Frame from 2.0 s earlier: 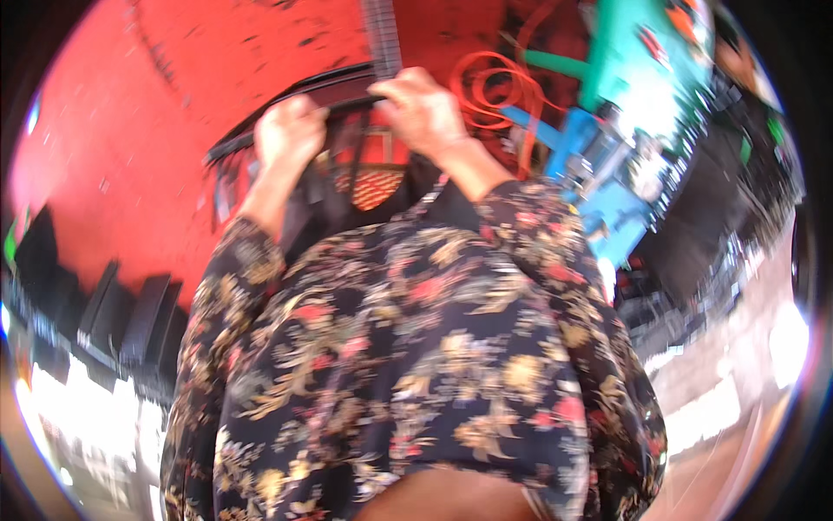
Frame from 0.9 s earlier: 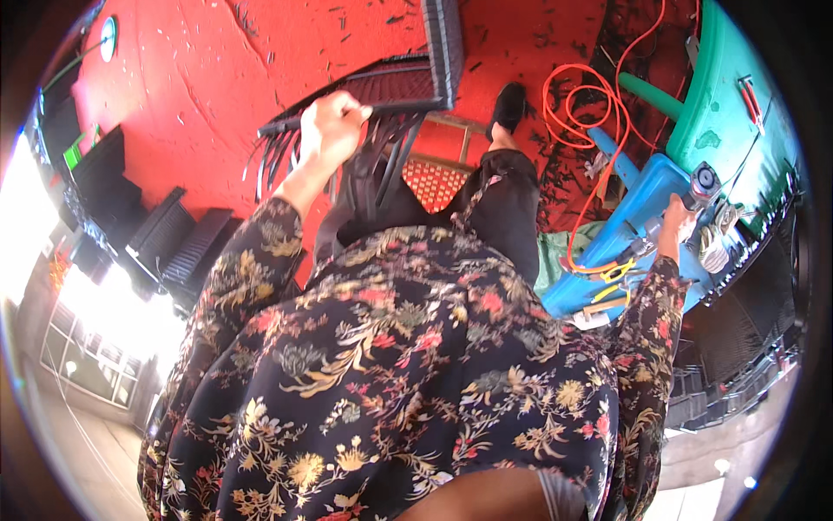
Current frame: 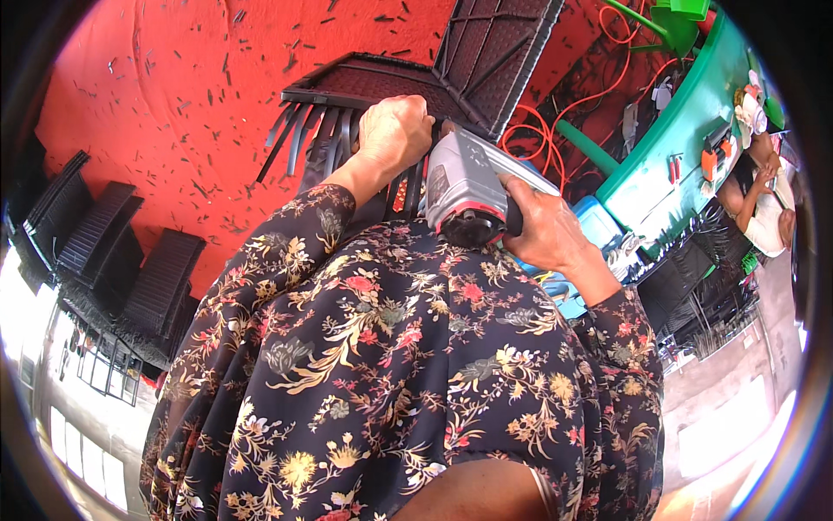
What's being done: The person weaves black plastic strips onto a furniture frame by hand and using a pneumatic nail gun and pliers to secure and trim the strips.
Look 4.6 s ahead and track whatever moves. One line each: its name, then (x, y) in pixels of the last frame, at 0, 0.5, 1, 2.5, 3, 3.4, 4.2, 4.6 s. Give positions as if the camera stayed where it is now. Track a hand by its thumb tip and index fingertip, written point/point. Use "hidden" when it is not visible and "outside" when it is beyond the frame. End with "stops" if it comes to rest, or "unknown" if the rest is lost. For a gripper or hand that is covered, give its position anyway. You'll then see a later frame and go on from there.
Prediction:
black woven chair frame: (436, 78) (448, 75) (453, 78) (438, 80) (420, 11) outside outside outside
gray pneumatic nail gun: (475, 189) (485, 184) (491, 193) (601, 248) (637, 267) (667, 269) (701, 291) (701, 291)
left hand: (432, 119)/(415, 122) (444, 119)/(427, 123) (451, 126)/(435, 127) (436, 120)/(411, 120) (364, 94)/(347, 99) (274, 57)/(256, 70) unknown
right hand: (502, 230)/(501, 177) (516, 227)/(507, 175) (523, 229)/(511, 178) (560, 264)/(570, 245) (593, 252)/(608, 258) (626, 237)/(640, 251) (550, 354)/(568, 349) (567, 354)/(588, 355)

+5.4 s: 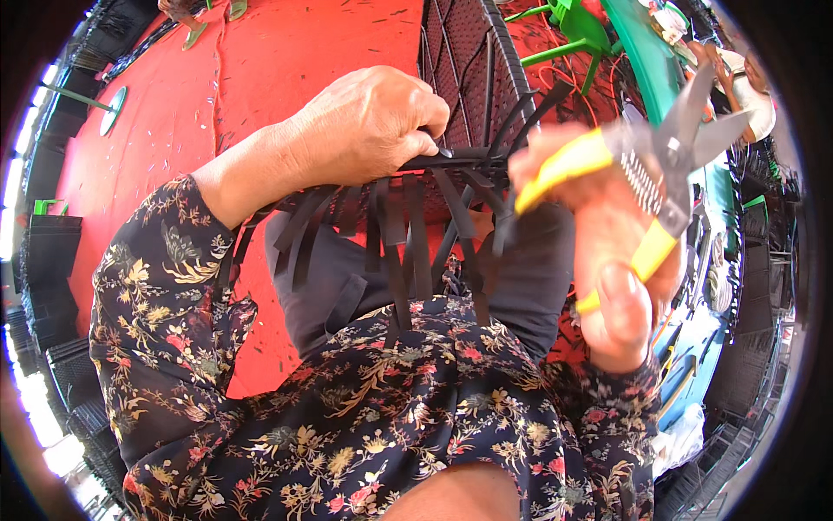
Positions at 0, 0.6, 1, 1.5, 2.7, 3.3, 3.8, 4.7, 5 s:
black woven chair frame: (449, 130) (479, 127) (476, 121) (477, 137) (487, 152) (487, 152) (487, 152) (485, 160) (462, 178)
yellow-handled cutting pliers: (644, 182) (504, 244) (500, 248) (498, 269) (696, 348) (700, 397) (700, 397) hidden hidden
short black plastic strip: hidden hidden hidden hidden hidden hidden (544, 116) (539, 177) (511, 193)
left hand: (424, 145)/(425, 129) (447, 163)/(438, 152) (450, 179)/(440, 167) (441, 217)/(443, 203) (215, 138)/(214, 142) (371, 284)/(375, 268) (506, 262)/(524, 245) (497, 230)/(475, 222) (439, 227)/(442, 214)
right hand: (636, 270)/(590, 113) (527, 257)/(478, 245) (523, 283)/(471, 259) (520, 291)/(455, 265) (712, 331)/(715, 332) (690, 252)/(700, 231) (520, 134)/(523, 133) (512, 187)/(524, 213) (482, 200)/(484, 221)

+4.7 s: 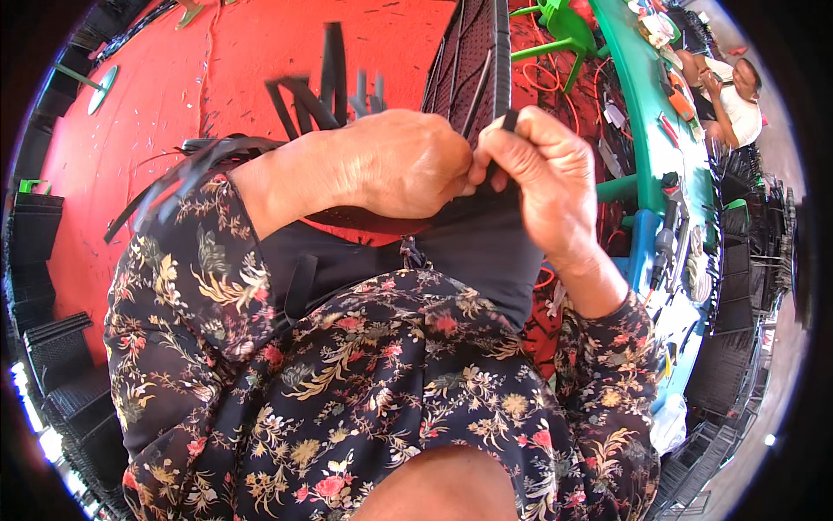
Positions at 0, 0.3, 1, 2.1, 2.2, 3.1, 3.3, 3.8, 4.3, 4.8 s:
black woven chair frame: (456, 104) (433, 125) (443, 170) (458, 168) (465, 173) (502, 154) (509, 145) (501, 153) (490, 181) (469, 191)
short black plastic strip: (508, 122) (480, 138) (476, 158) (507, 120) (521, 103) (521, 123) (518, 117) (500, 118) (494, 140) hidden
left hand: (466, 185)/(444, 179) (406, 185)/(410, 172) (442, 190)/(413, 162) (458, 200)/(427, 174) (468, 208)/(433, 185) (484, 191)/(520, 160) (482, 181)/(517, 154) (473, 171)/(501, 150) (463, 170)/(492, 153) (441, 163)/(473, 152)
right hand: (481, 131)/(494, 159) (452, 144)/(454, 168) (481, 135)/(489, 167) (506, 129)/(519, 168) (515, 110)/(525, 152) (510, 70)/(519, 96) (511, 66)/(521, 87) (490, 71)/(506, 77) (468, 89)/(488, 77) (483, 183)/(519, 149)

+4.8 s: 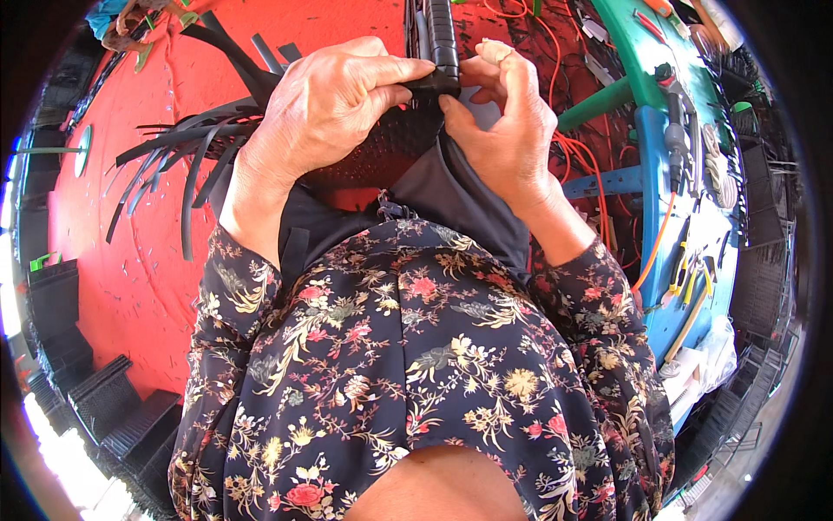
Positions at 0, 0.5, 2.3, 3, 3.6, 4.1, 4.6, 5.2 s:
black woven chair frame: (416, 104) (420, 109) (412, 101) (414, 99) (415, 111) (412, 109) (406, 109) (391, 105)
left hand: (384, 88)/(418, 65) (394, 90)/(423, 62) (392, 86)/(418, 53) (385, 93)/(407, 61) (371, 126)/(401, 84) (369, 124)/(398, 83) (373, 101)/(399, 64) (375, 83)/(399, 49)
right hand: (442, 98)/(473, 46) (440, 87)/(464, 20) (484, 81)/(469, 69) (438, 56)/(466, 18) (450, 68)/(455, 27) (493, 116)/(485, 82) (476, 137)/(474, 112) (483, 86)/(461, 86)

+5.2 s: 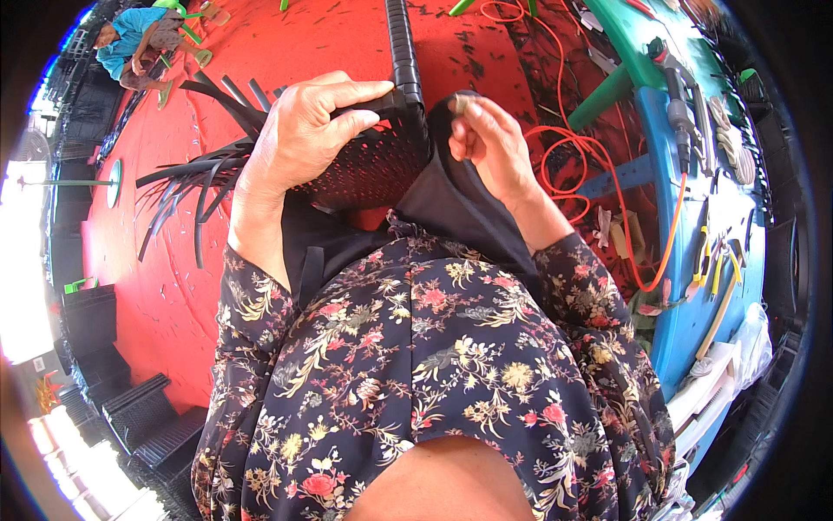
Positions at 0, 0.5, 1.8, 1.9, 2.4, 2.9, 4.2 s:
black woven chair frame: (384, 137) (385, 137) (400, 106) (397, 109) (410, 116) (429, 112) (451, 89)
left hand: (367, 119)/(383, 86) (373, 118)/(391, 83) (380, 121)/(399, 77) (377, 120)/(398, 78) (381, 126)/(403, 88) (403, 139)/(421, 96) (413, 161)/(443, 94)
right hand: (467, 106)/(450, 108) (444, 95)/(436, 90) (410, 116)/(422, 42) (414, 117)/(430, 47) (388, 67)/(401, 50) (417, 68)/(422, 68) (417, 96)/(420, 126)

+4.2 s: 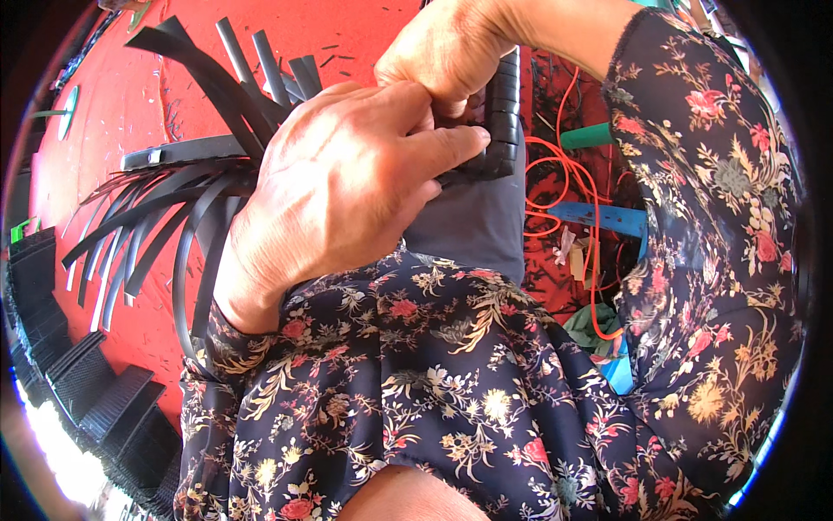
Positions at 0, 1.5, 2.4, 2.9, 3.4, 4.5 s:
black woven chair frame: (475, 130) (474, 127) (449, 121) (424, 113) (435, 108) (437, 114)
short black plastic strip: hidden hidden (433, 193) (405, 140) (420, 151) (439, 183)
left hand: (415, 189)/(467, 135) (448, 172)/(489, 149) (411, 187)/(435, 160) (403, 149)/(416, 120) (406, 156)/(430, 127) (410, 181)/(421, 147)
right hand: (437, 124)/(428, 150) (466, 157)/(416, 159) (435, 203)/(449, 189) (423, 154)/(426, 156) (439, 164)/(440, 149) (449, 197)/(473, 206)

